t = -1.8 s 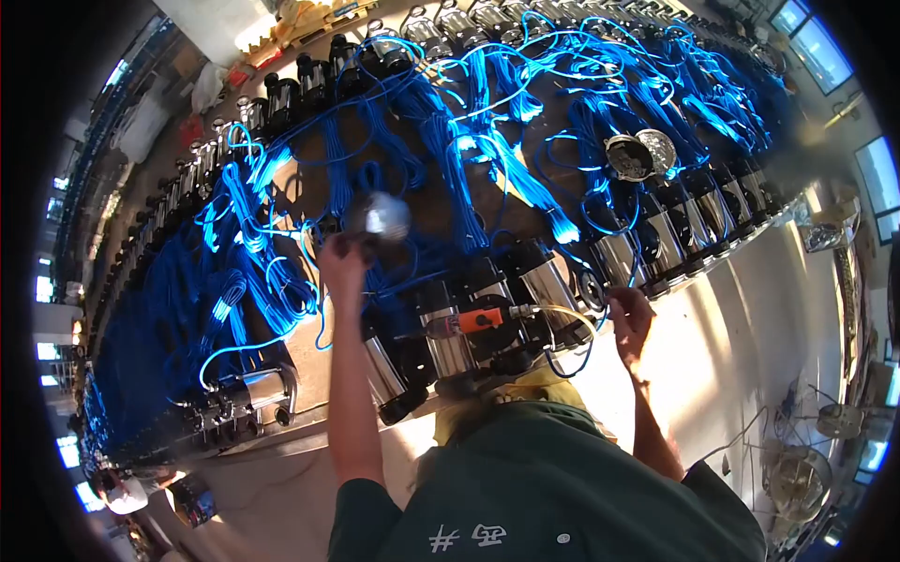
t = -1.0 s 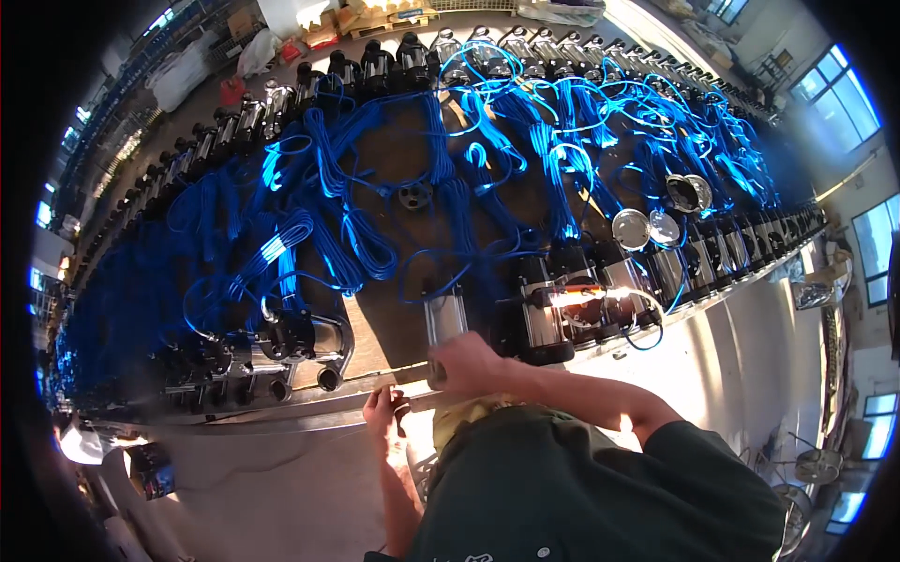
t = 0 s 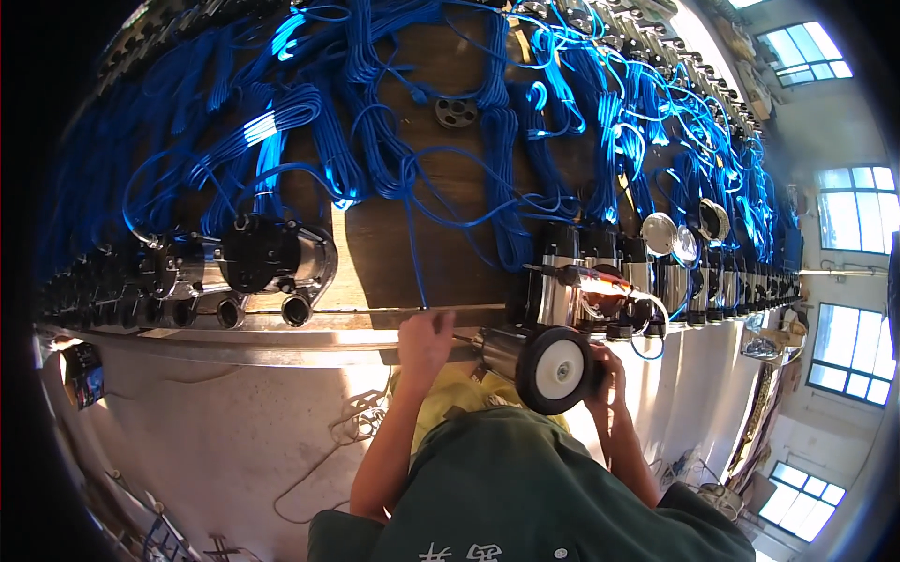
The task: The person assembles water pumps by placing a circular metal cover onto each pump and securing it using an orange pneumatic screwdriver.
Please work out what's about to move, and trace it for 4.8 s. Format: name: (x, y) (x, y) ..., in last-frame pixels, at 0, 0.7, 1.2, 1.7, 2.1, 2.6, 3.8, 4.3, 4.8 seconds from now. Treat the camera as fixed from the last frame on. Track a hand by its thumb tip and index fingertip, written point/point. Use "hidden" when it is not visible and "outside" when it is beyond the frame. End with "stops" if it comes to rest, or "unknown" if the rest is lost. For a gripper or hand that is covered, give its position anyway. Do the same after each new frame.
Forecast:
stainless steel water pump with black base: (527, 361) (535, 370) (538, 370) (548, 372) (551, 369) (554, 369) hidden hidden (549, 365)
round black pump plate: hidden (484, 282) (447, 323) (538, 373) (553, 373) (554, 374) hidden hidden (553, 374)
left hand: (457, 315)/(446, 324) (471, 286)/(452, 278) (436, 333)/(435, 325) (528, 421)/(531, 412) (560, 404)/(560, 364) (561, 398)/(561, 365) (691, 347)/(680, 337) (703, 321)/(702, 313) (664, 290)/(677, 298)
right hand: (594, 348)/(581, 344) (575, 337)/(564, 336) (587, 340)/(582, 325) (590, 352)/(588, 326) (586, 354)/(582, 329) (584, 355)/(583, 330) (703, 230)/(706, 217) (703, 219)/(702, 219) (705, 300)/(705, 290)

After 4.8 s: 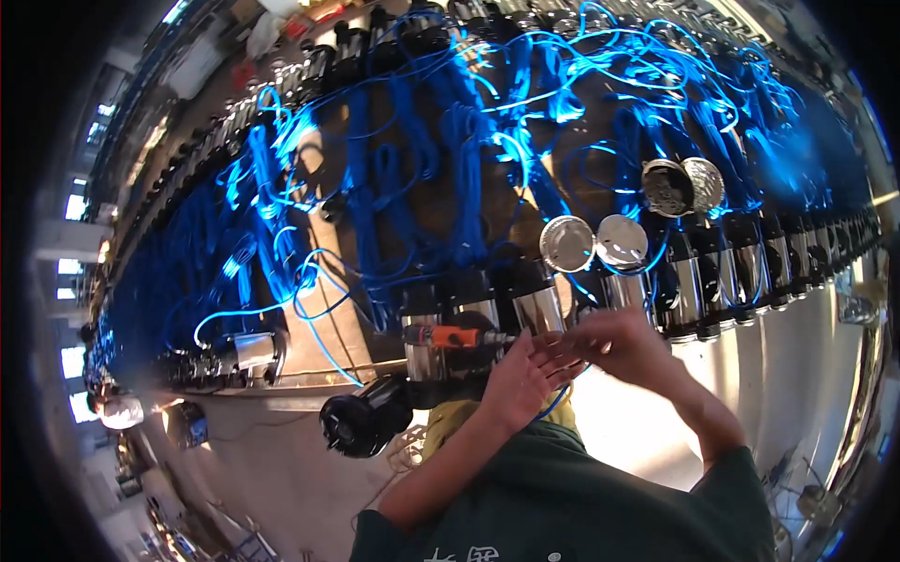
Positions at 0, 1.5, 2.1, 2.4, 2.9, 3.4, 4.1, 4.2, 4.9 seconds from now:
stainless steel water pump with black base: (370, 416) (370, 416) (370, 416) (370, 416) (370, 416) (354, 430) (339, 440) (327, 439) (327, 439)
round black pump plate: (352, 426) (352, 426) (352, 426) (352, 426) (352, 426) (343, 434) (337, 440) (329, 438) (329, 438)
orange pneumatic screwdriver: (453, 336) (471, 479) (389, 517) (375, 506) (393, 410) (390, 400) (374, 389) (377, 410) (338, 489)
small screws: (560, 348) hidden (327, 444) (319, 436) hidden hidden hidden hidden (312, 441)
left hand: (523, 336)/(553, 340) (316, 431)/(327, 428) (314, 436)/(325, 437) (309, 428)/(323, 436) (341, 389)/(358, 390) (369, 456)/(327, 399) (366, 448)/(332, 399) (342, 425)/(334, 395) (303, 437)/(309, 438)
right hand: (579, 343)/(572, 329) (381, 464)/(414, 420) (314, 489)/(324, 460) (301, 480)/(302, 453) (325, 411)/(329, 388) (333, 402)/(328, 386) (321, 404)/(324, 402) (316, 417)/(316, 407) (287, 474)/(272, 460)

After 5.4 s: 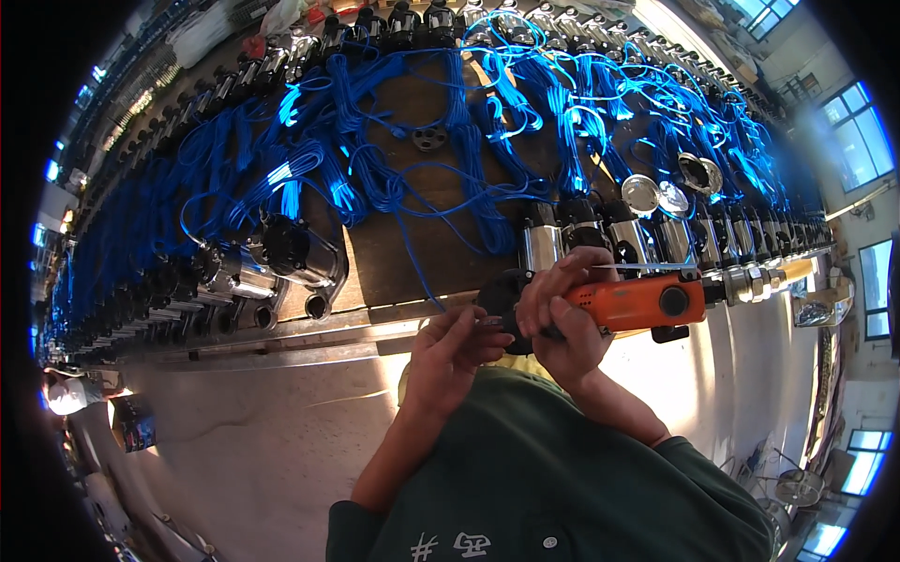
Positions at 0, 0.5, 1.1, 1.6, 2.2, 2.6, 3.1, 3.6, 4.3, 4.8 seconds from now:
orange pneumatic screwdriver: (633, 303) (631, 325) (630, 325) (626, 334) (591, 345) (617, 335) (625, 309) (572, 287) (593, 278) (657, 274)
small screws: (482, 320) (490, 325) (501, 343) (514, 345) (506, 345) (502, 345) (508, 343) hidden hidden (514, 304)
left hand: (464, 315)/(483, 312) (479, 323)/(496, 327) (489, 331)/(500, 345) (509, 346)/(519, 348) (490, 347)/(489, 343) (488, 345)/(498, 342) (491, 339)/(508, 342) (449, 306)/(457, 294) (448, 300)/(469, 299) (498, 301)/(512, 302)
right hand: (557, 298)/(565, 256) (546, 317)/(565, 279) (548, 331)/(572, 292) (552, 345)/(567, 306) (527, 344)/(531, 324) (541, 339)/(544, 302) (565, 324)/(566, 274) (506, 303)/(510, 267) (527, 286)/(533, 242) (599, 276)/(600, 233)

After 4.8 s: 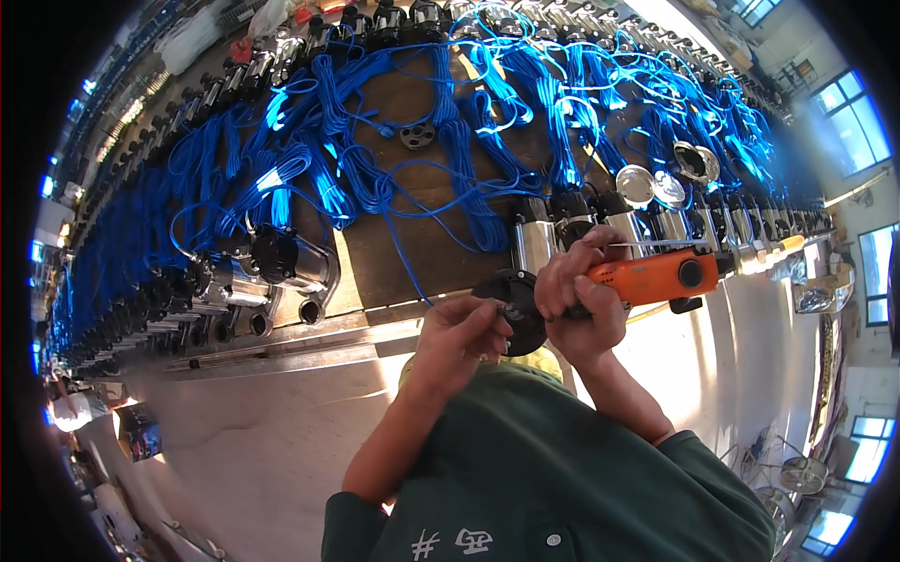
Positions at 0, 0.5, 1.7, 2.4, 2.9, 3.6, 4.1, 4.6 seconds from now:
orange pneumatic screwdriver: (650, 278) (654, 282) (659, 273) (676, 252) (628, 266) (675, 275) (696, 292) (676, 340)
left hand: (486, 306)/(501, 305) (540, 306)/(551, 299) (515, 255)/(516, 260) (531, 265)/(539, 274) (502, 259)/(512, 258) (520, 264)/(527, 273) (553, 276)/(559, 288) (576, 352)/(576, 327)
right hand: (587, 282)/(588, 236) (596, 277)/(611, 244) (614, 273)/(624, 248) (631, 247)/(633, 219) (574, 262)/(587, 235) (619, 263)/(632, 230) (658, 282)/(663, 251) (641, 325)/(654, 304)

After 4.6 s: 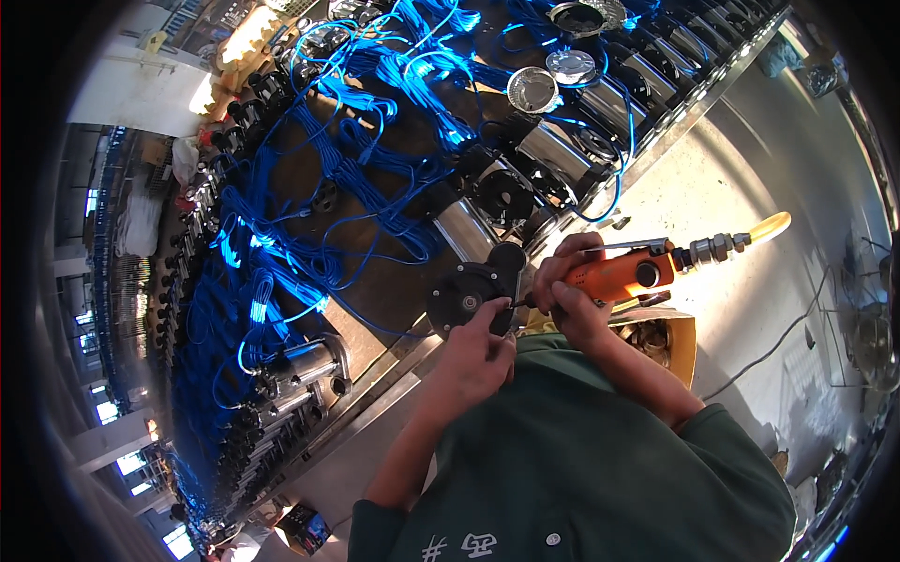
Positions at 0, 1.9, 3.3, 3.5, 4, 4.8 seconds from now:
orange pneumatic screwdriver: (616, 277) (659, 215) (746, 236) (747, 236) (736, 194) (737, 189)
round slotted metal cover: (532, 90) (470, 303) hidden hidden hidden hidden
left hand: (512, 339)/(509, 308) (503, 327)/(455, 295) (575, 30)/(574, 28) (574, 31)/(571, 29) (561, 19)/(561, 21) (570, 26)/(566, 26)
right hand: (555, 287)/(563, 250) (608, 226)/(604, 192) (719, 216)/(722, 211) (725, 217)/(728, 215) (714, 179)/(714, 174) (708, 173)/(708, 165)

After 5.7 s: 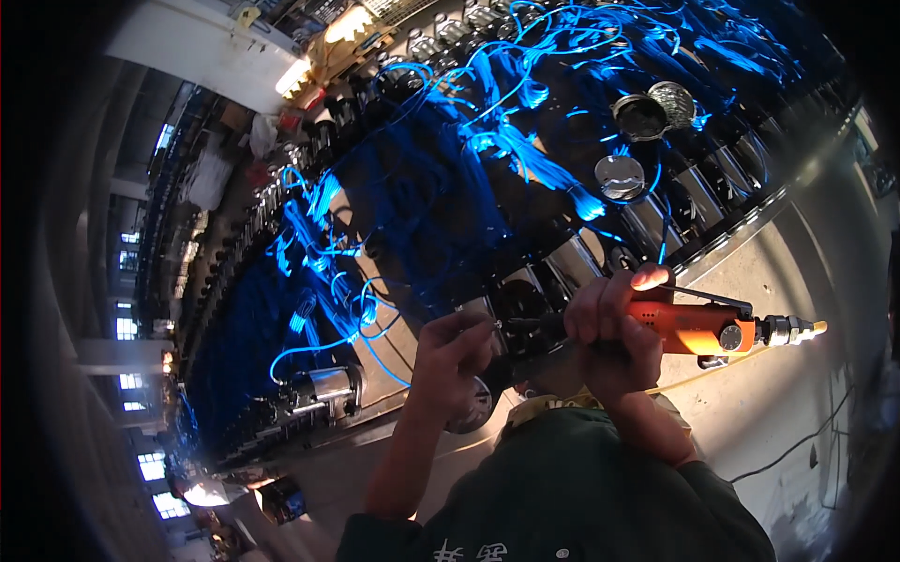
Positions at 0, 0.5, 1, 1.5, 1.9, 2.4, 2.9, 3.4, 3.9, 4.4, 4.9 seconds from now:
orange pneumatic screwdriver: (686, 329) (522, 391) (525, 386) (562, 390) (557, 399) (537, 415) (536, 416) (529, 404) (517, 407) (488, 412) (494, 364)
round slotted metal cover: (471, 405) (471, 405) (471, 405) (471, 405) (458, 404) (459, 403) (456, 405) (451, 405) (441, 408) stops
short cover screws: (496, 325) (424, 393) (431, 389) hidden hidden hidden hidden hidden hidden (438, 419) hidden
left hand: (483, 324)/(489, 322) (412, 398)/(416, 392) (419, 392)/(422, 388) (474, 415)/(473, 405) (475, 432)/(431, 387) (482, 427)/(428, 385) (481, 426)/(427, 383) (481, 425)/(427, 384) (398, 424)/(403, 408) (419, 418)/(431, 413) (410, 379)/(420, 368)
right hand: (634, 324)/(639, 280) (475, 391)/(463, 346) (479, 389)/(468, 350) (507, 396)/(509, 368) (506, 402)/(512, 373) (490, 413)/(488, 387) (489, 414)/(486, 392) (483, 406)/(482, 383) (467, 408)/(460, 379) (446, 421)/(434, 386) (447, 374)/(442, 351)

